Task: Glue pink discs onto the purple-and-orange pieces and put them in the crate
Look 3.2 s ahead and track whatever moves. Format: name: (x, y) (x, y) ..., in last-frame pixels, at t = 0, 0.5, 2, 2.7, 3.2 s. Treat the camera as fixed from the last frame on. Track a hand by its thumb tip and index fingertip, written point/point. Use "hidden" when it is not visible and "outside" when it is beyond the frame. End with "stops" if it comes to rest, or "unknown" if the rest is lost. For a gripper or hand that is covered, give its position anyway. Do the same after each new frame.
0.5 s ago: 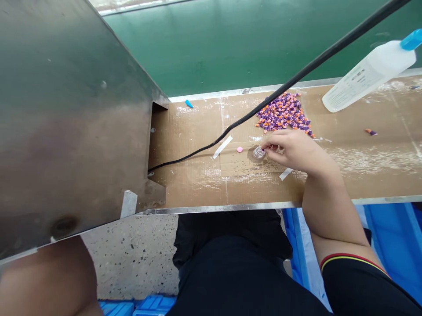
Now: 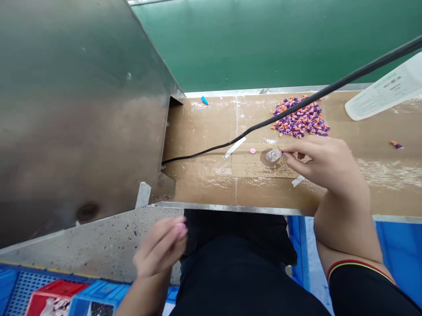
pink disc: (181, 229) (264, 155) (258, 148) (264, 150) (264, 150)
purple-and-orange piece: (280, 152) (283, 139) (262, 150) (266, 152) (267, 151)
left hand: (198, 219)/(197, 221) (272, 154)/(266, 151) (261, 151)/(258, 148) (260, 161)/(267, 150) (262, 162)/(267, 150)
right hand: (288, 149)/(284, 152) (285, 142)/(281, 144) (262, 152)/(259, 151) (263, 154)/(263, 156) (264, 154)/(264, 154)

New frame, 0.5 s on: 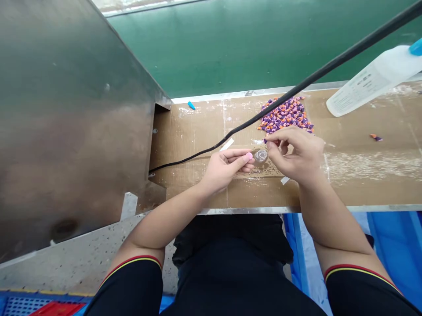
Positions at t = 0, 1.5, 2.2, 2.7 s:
pink disc: (249, 157) (242, 151) (247, 153) (247, 153)
purple-and-orange piece: (266, 140) (245, 153) (249, 154) (249, 154)
left hand: (255, 156)/(252, 153) (243, 154)/(242, 151) (245, 163)/(249, 153) (246, 164)/(249, 152)
right hand: (267, 143)/(264, 145) (246, 154)/(242, 155) (247, 156)/(246, 158) (247, 156)/(246, 157)

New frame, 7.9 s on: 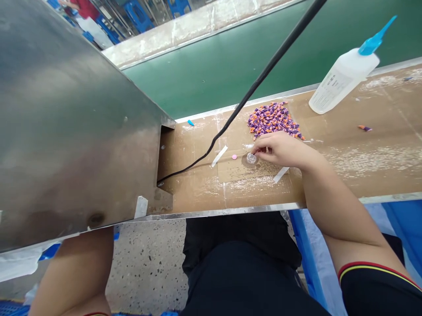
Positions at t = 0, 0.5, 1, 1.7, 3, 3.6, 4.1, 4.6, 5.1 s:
pink disc: hidden hidden (188, 212) (238, 148) (231, 146) (231, 148) (230, 148) (233, 146) outside
purple-and-orange piece: (253, 154) (253, 152) (249, 152) (242, 147) (236, 148) (235, 148) (234, 150) (235, 148) outside
right hand: (256, 153)/(251, 158) (255, 152)/(251, 157) (250, 150)/(248, 153) (247, 146)/(241, 148) (236, 150)/(234, 149) (236, 151)/(232, 150) (234, 153)/(231, 154) (236, 150)/(234, 151) outside

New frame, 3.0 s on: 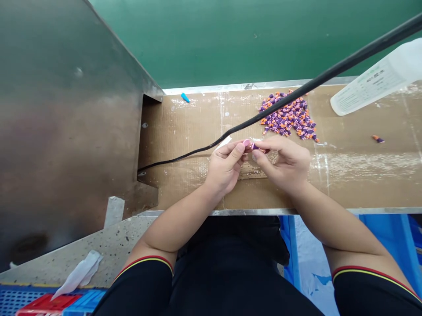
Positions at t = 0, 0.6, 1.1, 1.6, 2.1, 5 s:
blue plastic crate: (321, 262) (321, 262) (321, 262) (321, 262) (321, 262) (363, 313)
pink disc: (247, 143) (248, 145) (249, 147) (252, 145) outside hidden
purple-and-orange piece: (254, 147) (252, 147) (252, 149) (254, 147) outside hidden
left hand: (247, 144)/(247, 144) (249, 146)/(247, 145) (253, 151)/(253, 148) (254, 155)/(254, 144) (249, 146)/(252, 142) (285, 238)/(287, 226)
right hand: (254, 150)/(251, 147) (252, 150)/(249, 149) (249, 153)/(249, 156) (254, 149)/(253, 151) outside (363, 315)/(372, 312)

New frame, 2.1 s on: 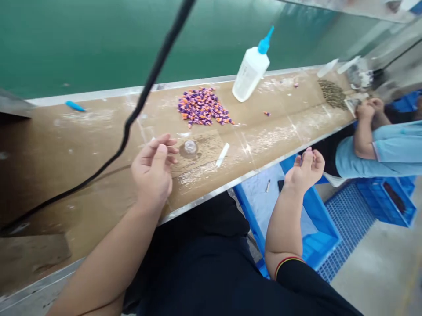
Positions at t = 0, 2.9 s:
blue plastic crate: (290, 215) (291, 224)
left hand: (168, 141)/(168, 137) (230, 208)/(230, 199)
right hand: (304, 151)/(306, 153) (304, 235)/(308, 229)

